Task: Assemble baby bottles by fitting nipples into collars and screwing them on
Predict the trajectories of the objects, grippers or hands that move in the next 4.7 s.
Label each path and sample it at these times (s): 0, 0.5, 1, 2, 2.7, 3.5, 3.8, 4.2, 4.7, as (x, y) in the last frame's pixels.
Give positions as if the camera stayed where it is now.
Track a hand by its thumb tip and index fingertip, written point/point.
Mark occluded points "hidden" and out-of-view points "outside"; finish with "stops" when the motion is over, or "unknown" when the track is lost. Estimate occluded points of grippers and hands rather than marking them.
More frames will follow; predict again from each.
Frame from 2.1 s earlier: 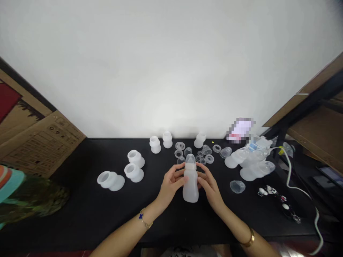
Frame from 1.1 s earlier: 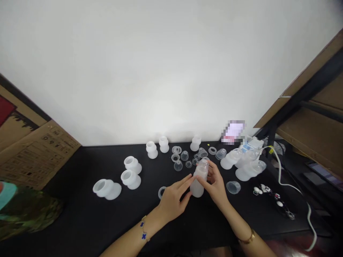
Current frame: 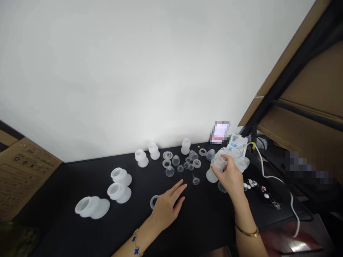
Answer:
translucent collar ring: (197, 163) (197, 163) (197, 163) (197, 163) (197, 163) (197, 163) (196, 164) (186, 172) (179, 185)
clear silicone nipple: hidden hidden hidden hidden hidden hidden hidden (186, 172) (179, 185)
left hand: (182, 197)/(187, 185) (183, 198)/(188, 188) (184, 200)/(190, 192) (184, 202)/(190, 194) (185, 202)/(191, 195) (184, 202)/(191, 197) (184, 202)/(191, 197) (180, 193)/(181, 179) (177, 186)/(177, 179)
right hand: (214, 163)/(221, 156) (215, 163)/(223, 158) (221, 161)/(225, 158) (221, 160)/(221, 158) (221, 167)/(216, 167) (198, 166)/(195, 161) (198, 166)/(195, 161) (194, 175)/(189, 167) (179, 189)/(176, 179)

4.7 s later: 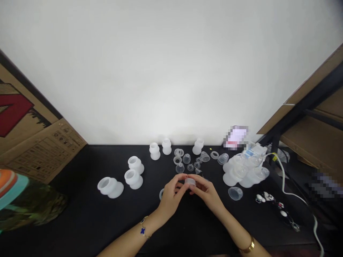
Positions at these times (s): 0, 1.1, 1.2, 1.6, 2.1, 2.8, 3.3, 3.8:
translucent collar ring: (190, 183) (191, 181) (191, 182) (190, 181) (190, 181) (183, 173) (182, 172) (183, 175)
clear silicone nipple: (190, 183) (190, 184) (191, 184) (191, 183) (191, 183) (200, 175) (200, 173) (198, 172)
left hand: (188, 184)/(188, 177) (190, 184)/(187, 183) (191, 185)/(187, 184) (189, 184)/(187, 184) (190, 184)/(194, 185) (182, 175)/(177, 163) (181, 172)/(181, 169) (180, 172)/(181, 171)
right hand: (190, 187)/(187, 176) (195, 179)/(194, 176) (195, 179)/(194, 176) (195, 177)/(191, 173) (192, 183)/(188, 172) (201, 173)/(196, 169) (201, 172)/(195, 176) (199, 175)/(195, 170)

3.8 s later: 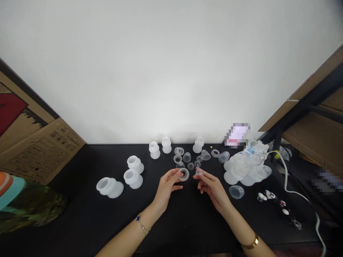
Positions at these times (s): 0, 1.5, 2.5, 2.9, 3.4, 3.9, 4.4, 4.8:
translucent collar ring: (184, 174) (181, 187) (180, 181) (183, 181) (184, 181) (185, 181) (190, 182) (192, 183)
clear silicone nipple: (198, 171) (192, 177) (193, 180) (193, 180) (195, 178) (192, 181) stops
left hand: (180, 171)/(181, 170) (183, 186)/(178, 177) (188, 188)/(185, 174) (190, 188)/(185, 175) (190, 185)/(188, 173) (190, 185)/(190, 175) (193, 191)/(193, 173) (191, 190)/(193, 176)
right hand: (199, 174)/(195, 168) (195, 178)/(191, 173) (193, 184)/(195, 179) (194, 180)/(194, 180) (198, 173)/(193, 181) (195, 183)/(194, 177) (193, 183)/(190, 173) (194, 182)/(189, 178)

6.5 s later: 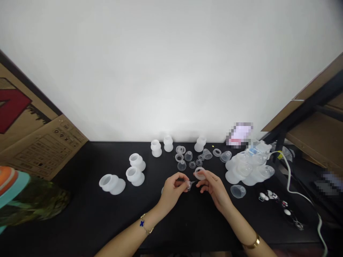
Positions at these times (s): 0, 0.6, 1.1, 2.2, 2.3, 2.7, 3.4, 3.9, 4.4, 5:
translucent collar ring: (200, 173) (201, 175) (198, 174) (192, 179) stops
clear silicone nipple: (189, 185) (189, 179) (190, 177) (192, 179) stops
left hand: (190, 182)/(188, 182) (190, 178)/(189, 177) (187, 176)/(189, 174) (190, 178)/(188, 178) (191, 179)/(187, 179) (192, 181)/(188, 180) (189, 181)/(190, 176) (189, 182)/(190, 176) (188, 180)/(189, 173) (188, 178)/(191, 177)
right hand: (203, 171)/(197, 173) (203, 170)/(198, 170) (203, 171)/(196, 168) (199, 173)/(190, 172) (199, 174)/(190, 172) (197, 177)/(190, 172) (195, 180)/(189, 173) (195, 181)/(189, 173) stops

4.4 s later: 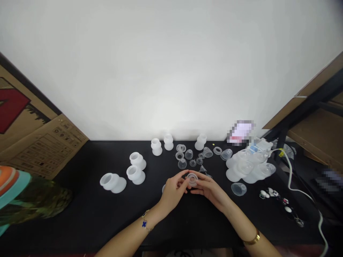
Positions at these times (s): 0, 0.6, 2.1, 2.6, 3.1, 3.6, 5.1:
left hand: (189, 179)/(190, 171) (189, 177)/(192, 175) (192, 182)/(191, 178) (189, 180)/(189, 177) (188, 183)/(189, 179) (189, 181)/(190, 183) (189, 186)/(188, 188)
right hand: (195, 180)/(189, 171) (195, 182)/(189, 170) (194, 179)/(191, 176) (192, 182)/(191, 171) (191, 182)/(190, 182) (190, 183)/(189, 182) (191, 184)/(193, 190)

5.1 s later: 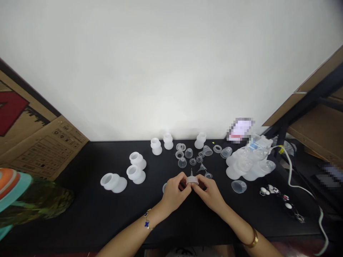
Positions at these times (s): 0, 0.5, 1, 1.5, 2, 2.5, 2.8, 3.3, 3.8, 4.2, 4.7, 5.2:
translucent collar ring: (192, 181) (192, 181) (192, 182) (192, 182) (193, 185) (193, 187) (194, 190) (195, 189) (193, 185) (192, 182) stops
clear silicone nipple: (192, 176) (192, 175) (192, 176) (192, 177) (193, 180) (194, 183) (195, 187) (195, 184) (193, 178) stops
right hand: (191, 182)/(193, 188) (192, 182)/(195, 189) (192, 182)/(194, 189) (191, 182)/(192, 188) (192, 184)/(190, 183) (193, 186)/(188, 182) (194, 189)/(191, 191) (193, 189)/(192, 194) (193, 185)/(193, 188) (191, 182)/(198, 190) (192, 181)/(190, 174) (192, 182)/(189, 174)

